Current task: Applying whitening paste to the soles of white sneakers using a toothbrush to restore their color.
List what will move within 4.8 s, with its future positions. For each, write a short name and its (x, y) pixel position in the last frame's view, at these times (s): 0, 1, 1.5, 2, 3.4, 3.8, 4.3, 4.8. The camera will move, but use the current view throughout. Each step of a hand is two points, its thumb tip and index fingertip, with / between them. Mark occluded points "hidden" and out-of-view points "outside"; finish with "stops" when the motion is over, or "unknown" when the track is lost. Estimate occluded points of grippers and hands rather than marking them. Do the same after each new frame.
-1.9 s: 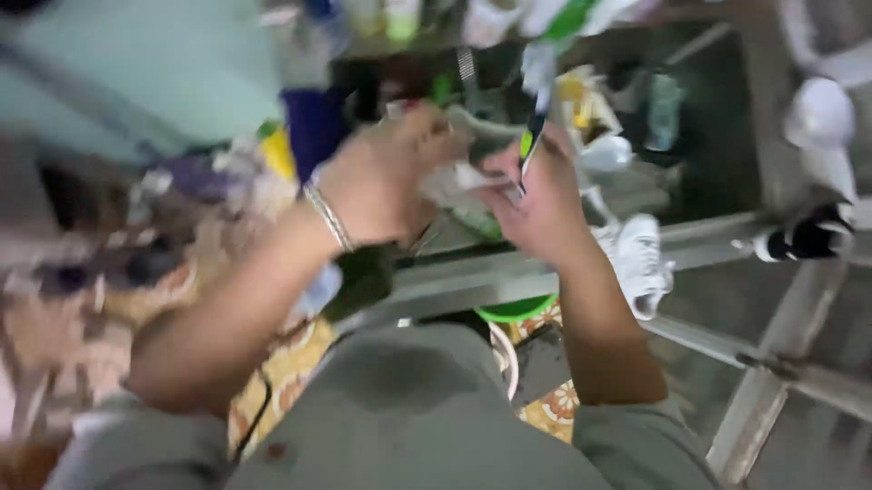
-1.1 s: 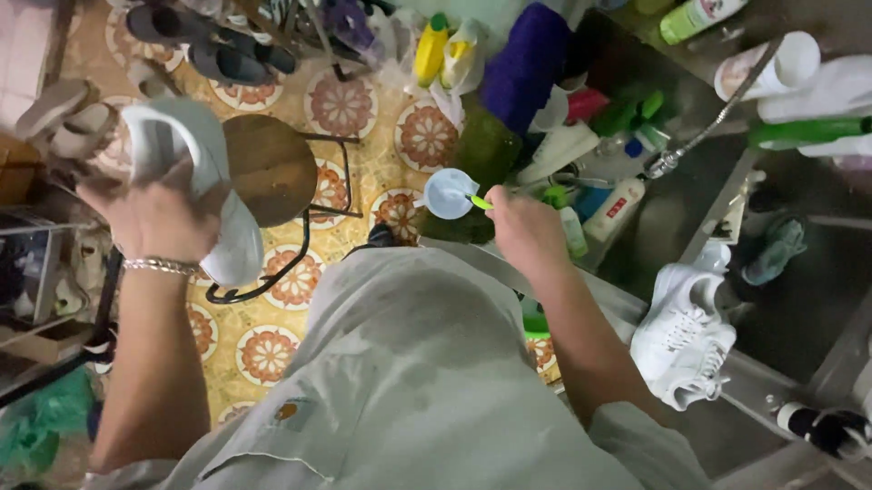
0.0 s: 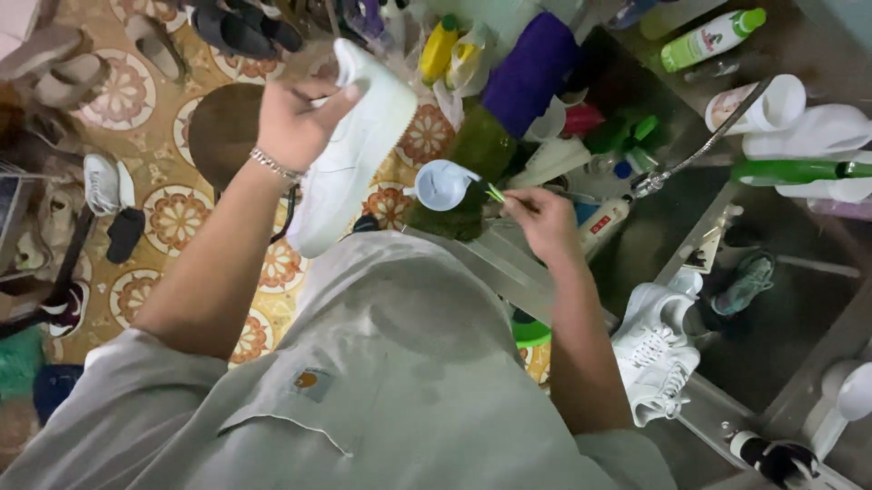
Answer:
white sneaker: (349, 150) (451, 191) (460, 171) (460, 153) (335, 158) (323, 173) (394, 174) (465, 195)
green and black toothbrush: (496, 195) (571, 199) (518, 236) (530, 221) (454, 190) (449, 196) (535, 194) (564, 224)
left hand: (360, 84)/(320, 130) (495, 98)/(411, 119) (498, 68)/(405, 103) (490, 39)/(404, 97) (349, 79)/(303, 137) (330, 101)/(279, 155) (422, 96)/(352, 124) (515, 114)/(439, 127)
right hand: (506, 201)/(503, 195) (572, 218)/(576, 217) (535, 233)/(542, 235) (538, 225)/(545, 228) (470, 197)/(470, 201) (461, 199)/(467, 204) (548, 204)/(548, 193) (577, 232)/(583, 222)

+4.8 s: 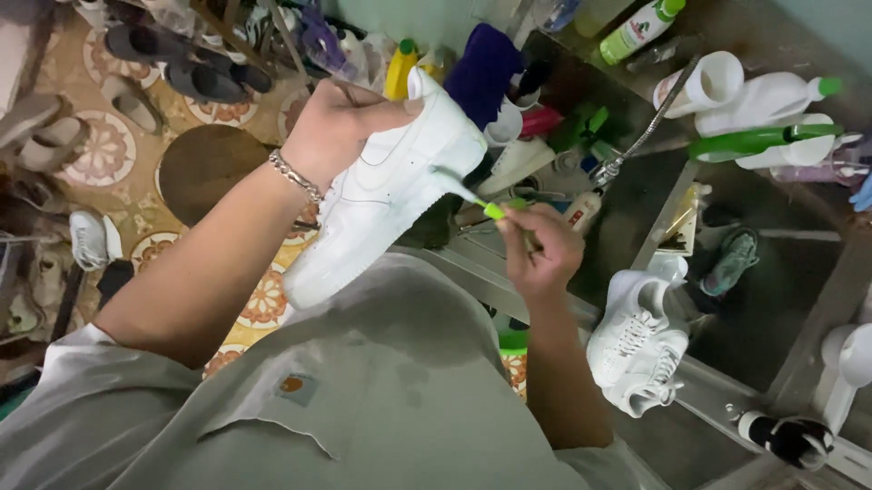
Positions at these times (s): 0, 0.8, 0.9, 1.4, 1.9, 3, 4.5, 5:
white sneaker: (384, 193) (384, 191) (381, 190) (380, 188) (373, 197) (243, 194) (331, 180) (322, 185)
green and black toothbrush: (492, 211) (502, 203) (527, 178) (515, 189) (514, 180) (411, 193) (460, 193) (454, 239)
left hand: (420, 110)/(346, 131) (401, 120)/(381, 148) (398, 120)/(382, 146) (397, 116)/(324, 147) (393, 132)/(330, 168) (223, 162)/(236, 181) (331, 189)/(339, 201) (312, 226)/(309, 248)
right hand: (504, 217)/(510, 207) (513, 210)/(512, 211) (536, 191)/(533, 193) (521, 204)/(528, 195) (522, 194)/(524, 185) (423, 199)/(425, 201) (470, 198)/(468, 196) (467, 228)/(465, 224)

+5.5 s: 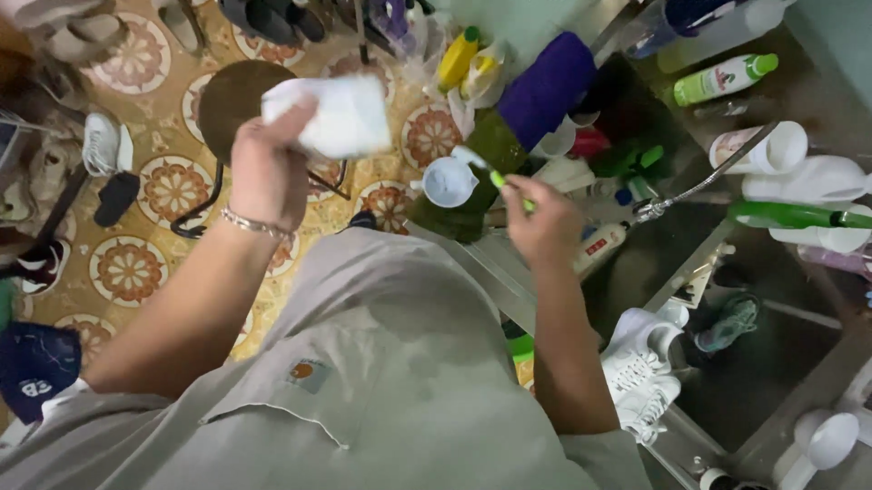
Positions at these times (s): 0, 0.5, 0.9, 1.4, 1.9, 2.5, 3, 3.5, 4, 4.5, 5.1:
white sneaker: (330, 116) (308, 130) (361, 109) (490, 154) (521, 178) (497, 169) (444, 169) (319, 108) (296, 142) (352, 91) (505, 175)
green and black toothbrush: (497, 178) (455, 189) (503, 187) (601, 197) (632, 227) (550, 247) (544, 203) (497, 164) (457, 187) (518, 192) (685, 188)
left hand: (315, 98)/(322, 103) (250, 100)/(294, 97) (341, 165)/(337, 171) (414, 185)/(400, 196) (427, 209)/(411, 220) (412, 219)/(395, 229) (360, 219)/(345, 232) (275, 124)/(280, 133) (275, 133)/(286, 132) (342, 125)/(323, 144) (413, 209)/(403, 207)
right hand: (508, 188)/(513, 181) (464, 193)/(466, 207) (516, 192)/(515, 191) (608, 207)/(603, 200) (636, 245)/(632, 240) (567, 242)/(563, 246) (558, 207)/(554, 213) (507, 170)/(514, 170) (471, 193)/(472, 208) (533, 199)/(531, 203) (700, 203)/(689, 197)

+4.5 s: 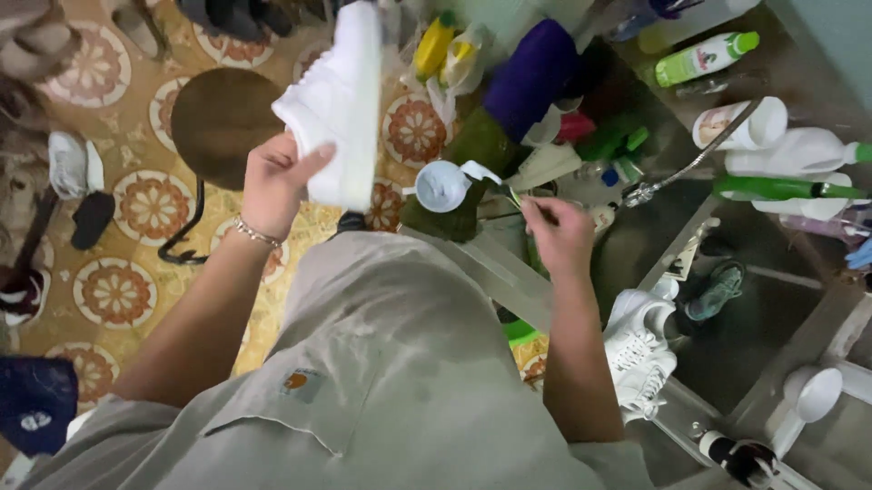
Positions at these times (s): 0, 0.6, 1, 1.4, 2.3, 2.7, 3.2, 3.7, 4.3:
white sneaker: (338, 109) (504, 191) (523, 207) (516, 198) (404, 134) (298, 123) (298, 112) (406, 68) (470, 136)
green and black toothbrush: (512, 195) (680, 190) (694, 214) (658, 210) (563, 162) (444, 184) (483, 190) (563, 204) (574, 242)
left hand: (330, 145)/(313, 166) (415, 235)/(405, 234) (440, 250)/(432, 241) (446, 245)/(446, 235) (373, 179)/(369, 182) (335, 209)/(313, 121) (334, 162)/(304, 150) (415, 84)/(377, 64) (479, 25)/(436, 16)
right hand: (528, 202)/(526, 205) (695, 203)/(683, 198) (701, 226)/(692, 220) (664, 223)/(651, 233) (576, 173)/(575, 165) (460, 196)/(458, 203) (493, 190)/(496, 191) (578, 212)/(577, 241) (582, 254)/(582, 242)

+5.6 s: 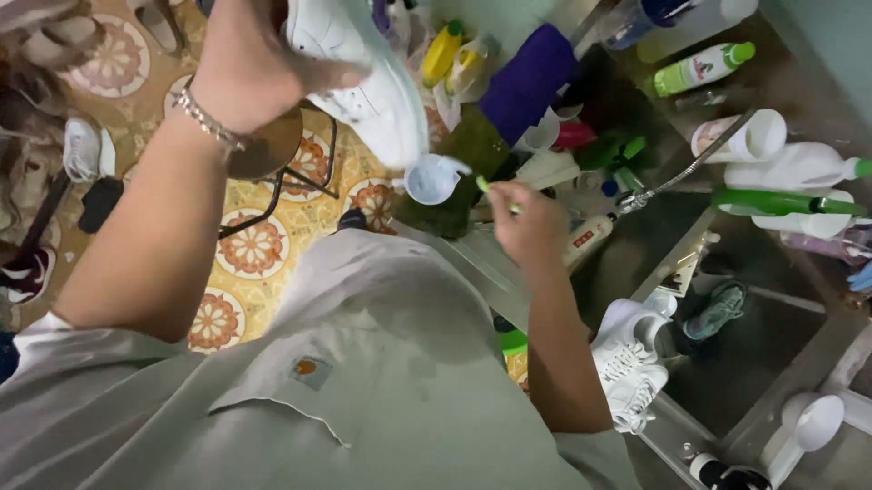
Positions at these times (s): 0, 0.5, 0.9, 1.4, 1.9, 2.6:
white sneaker: hidden (285, 51) (324, 79) (400, 138) (406, 145) (625, 186)
green and black toothbrush: (484, 185) (439, 191) (505, 187) (543, 204) (551, 206) (794, 325)
right hand: (495, 192)/(497, 188) (451, 199)/(454, 210) (518, 194)/(511, 185) (546, 218)/(548, 204) (558, 212)/(558, 202) (730, 319)/(724, 338)

